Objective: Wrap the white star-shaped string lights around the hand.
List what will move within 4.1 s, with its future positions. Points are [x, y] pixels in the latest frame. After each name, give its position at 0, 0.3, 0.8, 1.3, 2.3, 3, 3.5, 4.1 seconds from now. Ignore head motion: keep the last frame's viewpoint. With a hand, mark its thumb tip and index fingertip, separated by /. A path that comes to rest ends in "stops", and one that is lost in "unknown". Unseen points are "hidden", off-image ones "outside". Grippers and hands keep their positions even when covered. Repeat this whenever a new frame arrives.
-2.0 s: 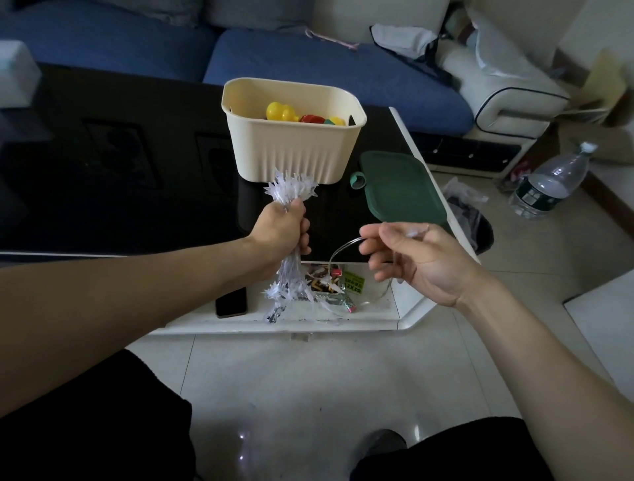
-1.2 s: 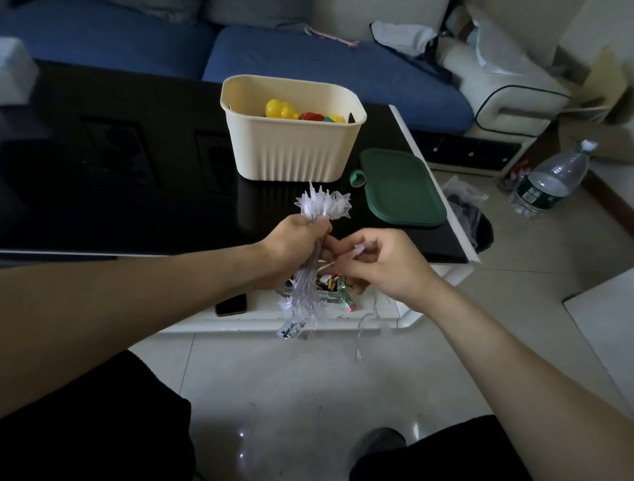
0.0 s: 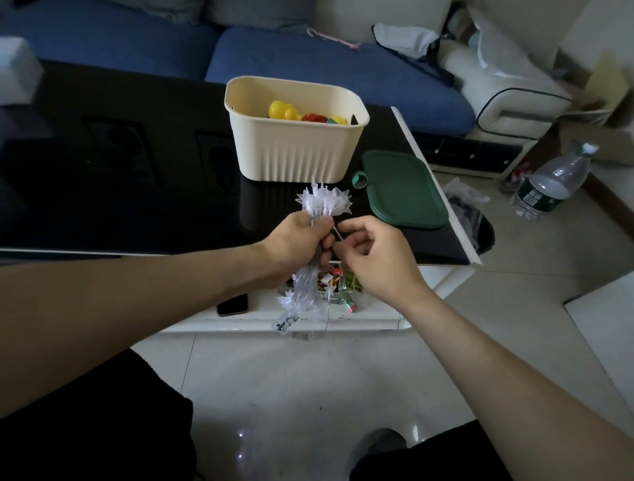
white star-shaped string lights: [314, 254] [291, 228] [291, 222] [312, 252] [311, 259] [312, 253] [305, 240] [289, 242]
left hand: [329, 217]/[325, 246] [292, 182]/[309, 208] [291, 176]/[299, 188] [330, 211]/[333, 227] [328, 220]/[329, 237] [328, 215]/[330, 230] [322, 205]/[325, 225] [297, 202]/[315, 223]
right hand: [336, 242]/[333, 231] [337, 248]/[345, 273] [366, 262]/[373, 273] [346, 274]/[356, 265] [366, 315]/[350, 284] [344, 243]/[340, 230] [334, 206]/[343, 199] [298, 204]/[297, 215]

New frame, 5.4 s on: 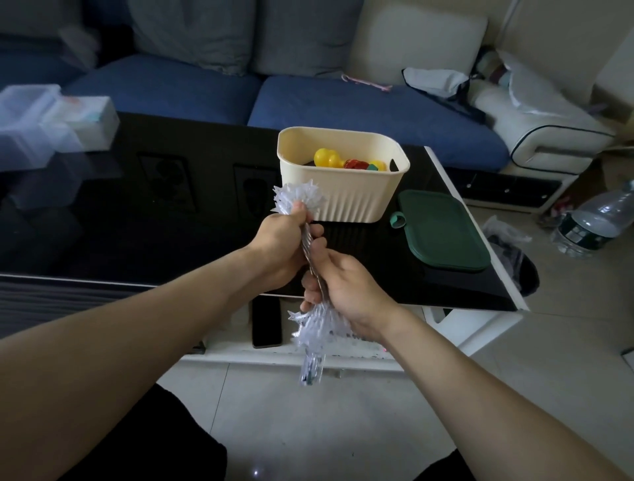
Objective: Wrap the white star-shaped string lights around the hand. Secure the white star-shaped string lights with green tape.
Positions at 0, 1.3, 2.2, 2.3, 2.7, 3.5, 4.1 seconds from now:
white star-shaped string lights: [311, 258] [298, 256] [310, 274] [317, 277] [321, 272] [322, 280] [337, 287]
green tape strip: [397, 220] [396, 219] [352, 252] [356, 251] [370, 251] [355, 270] hidden
left hand: [301, 202]/[312, 219] [306, 222]/[314, 239] [359, 237]/[347, 268] [356, 238]/[350, 270] [348, 242]/[343, 263] [351, 252]/[340, 272] [360, 266]/[362, 292]
right hand: [310, 241]/[298, 269] [400, 231]/[401, 202] [336, 255]/[350, 241] [340, 256]/[353, 242] [371, 259]/[372, 242] [355, 275]/[352, 270] [360, 272]/[362, 280]

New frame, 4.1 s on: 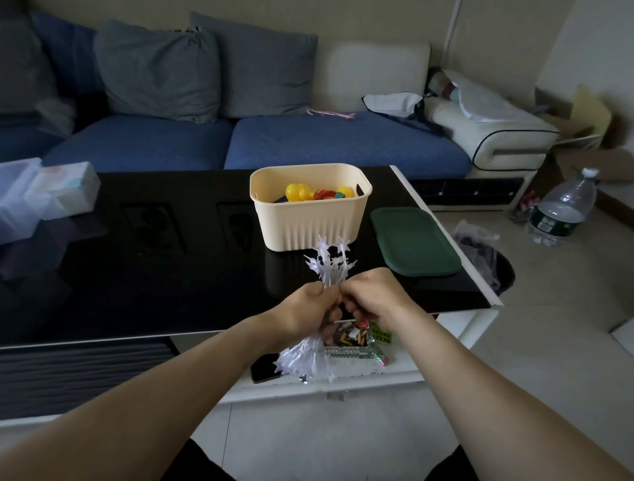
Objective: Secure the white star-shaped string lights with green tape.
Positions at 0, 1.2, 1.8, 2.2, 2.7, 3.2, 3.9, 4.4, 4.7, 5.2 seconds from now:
white star-shaped string lights: [319, 310] [315, 307] [314, 303] [316, 310] [313, 296] [309, 301] [311, 297] [310, 292] [309, 299] [310, 294]
green tape strip: hidden [328, 287] [331, 290] [333, 291] [317, 276] [323, 286] [332, 300] [317, 281] [318, 287] [322, 296]
left hand: [337, 288]/[340, 312] [320, 282]/[321, 299] [316, 286]/[323, 296] [325, 285]/[319, 316] [317, 271]/[326, 302] [310, 278]/[312, 302] [311, 274]/[310, 294] [313, 278]/[320, 302] [320, 290]/[315, 314] [312, 285]/[303, 306]
right hand: [339, 293]/[340, 301] [316, 277]/[316, 282] [313, 269]/[315, 281] [313, 274]/[315, 286] [316, 275]/[312, 287] [311, 281]/[308, 296] [310, 279]/[315, 292] [318, 277]/[319, 289] [320, 280]/[322, 300] [320, 292]/[315, 309]

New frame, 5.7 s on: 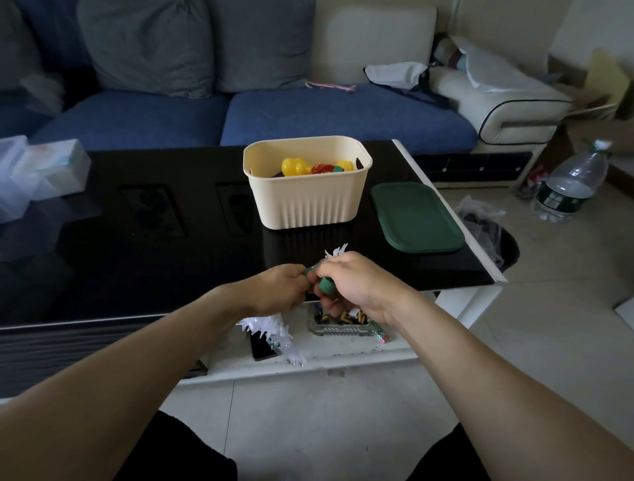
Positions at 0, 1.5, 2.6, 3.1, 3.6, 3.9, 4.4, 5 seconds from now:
white star-shaped string lights: [305, 281] [315, 278] [325, 309] [320, 283] [318, 286] [325, 284] [329, 291] [327, 276]
green tape strip: [323, 283] [310, 274] [324, 310] [319, 282] [315, 267] [329, 256] [329, 271] [324, 265]
left hand: [316, 272]/[308, 290] [313, 260]/[307, 282] [336, 285]/[316, 310] [321, 258]/[314, 288] [317, 280]/[322, 290] [323, 260]/[330, 284] [331, 273]/[328, 297] [334, 267]/[332, 253]
right hand: [318, 270]/[310, 284] [315, 277]/[311, 257] [329, 318]/[334, 314] [318, 300]/[320, 263] [316, 273]/[321, 273] [324, 255]/[337, 262] [322, 268]/[323, 268] [329, 272]/[328, 269]

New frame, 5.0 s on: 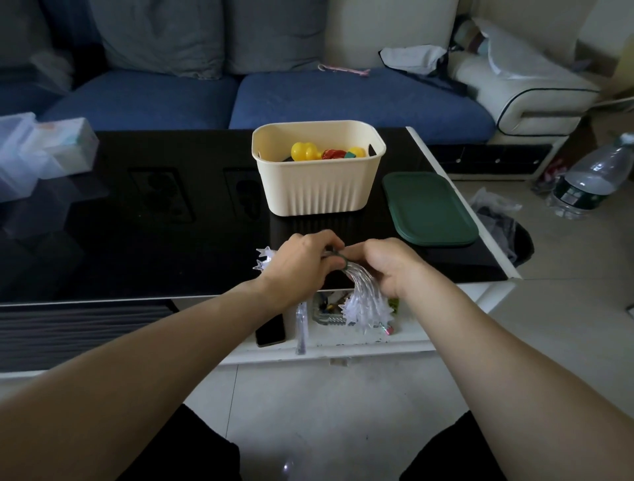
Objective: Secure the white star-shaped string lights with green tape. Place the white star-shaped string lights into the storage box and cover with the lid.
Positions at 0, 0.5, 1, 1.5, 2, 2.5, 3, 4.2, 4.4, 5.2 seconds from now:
white star-shaped string lights: [335, 266] [323, 270] [316, 264] [315, 257] [340, 254] [330, 230] [325, 176] [294, 108] [298, 128] [304, 146]
green tape strip: [332, 254] [324, 266] [321, 258] [317, 249] [348, 250] [341, 219] [327, 156] [314, 112] [314, 130] [314, 145]
dark green box lid: [429, 208] [429, 208] [429, 208] [429, 208] [429, 208] [429, 208] [429, 208] [429, 208] [429, 208] [430, 194]
left hand: [343, 257]/[341, 243] [323, 249]/[319, 258] [320, 244]/[310, 267] [318, 233]/[315, 261] [344, 241]/[338, 256] [317, 195]/[317, 215] [310, 283]/[331, 275] [273, 121]/[271, 88] [292, 142]/[300, 119] [293, 175]/[287, 174]
right hand: [337, 261]/[336, 259] [335, 279]/[329, 256] [323, 255]/[333, 260] [321, 241]/[324, 238] [338, 234]/[325, 267] [346, 199]/[352, 235] [354, 132]/[358, 181] [316, 132]/[324, 139] [314, 153]/[318, 153] [410, 221]/[413, 226]

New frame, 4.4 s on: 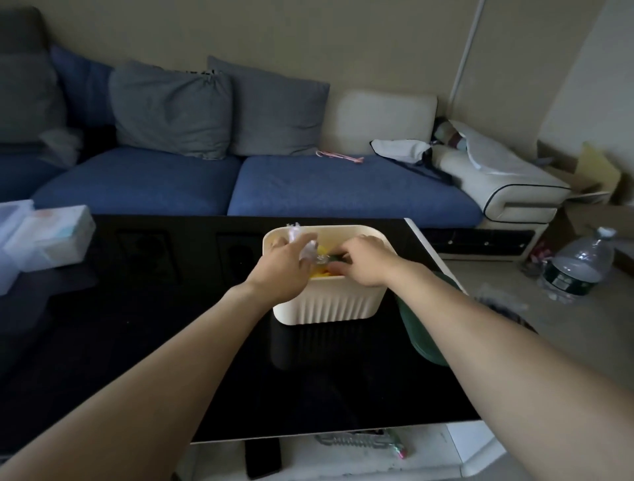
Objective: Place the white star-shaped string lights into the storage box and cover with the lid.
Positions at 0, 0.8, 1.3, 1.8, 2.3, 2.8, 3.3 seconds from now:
white star-shaped string lights: [319, 258] [328, 281] [328, 281] [328, 281] hidden hidden hidden
green tape strip: [335, 258] [338, 281] [338, 281] hidden hidden hidden hidden
cream plastic storage box: [328, 277] [327, 286] [334, 297] [332, 301] [332, 303] [331, 288] [331, 266]
dark green box lid: [431, 325] [454, 320] [411, 249] [348, 266] [336, 278] [339, 259] [337, 235]
left hand: [306, 256]/[314, 232] [308, 296]/[300, 292] [308, 308]/[302, 305] [268, 272]/[248, 270] [273, 277]/[263, 277] [275, 263]/[262, 251] [282, 238]/[266, 230]
right hand: [326, 264]/[329, 260] [428, 337]/[430, 342] [446, 256]/[438, 264] [389, 296]/[385, 290] [385, 298]/[388, 300] [370, 286]/[393, 258] [383, 240]/[383, 235]

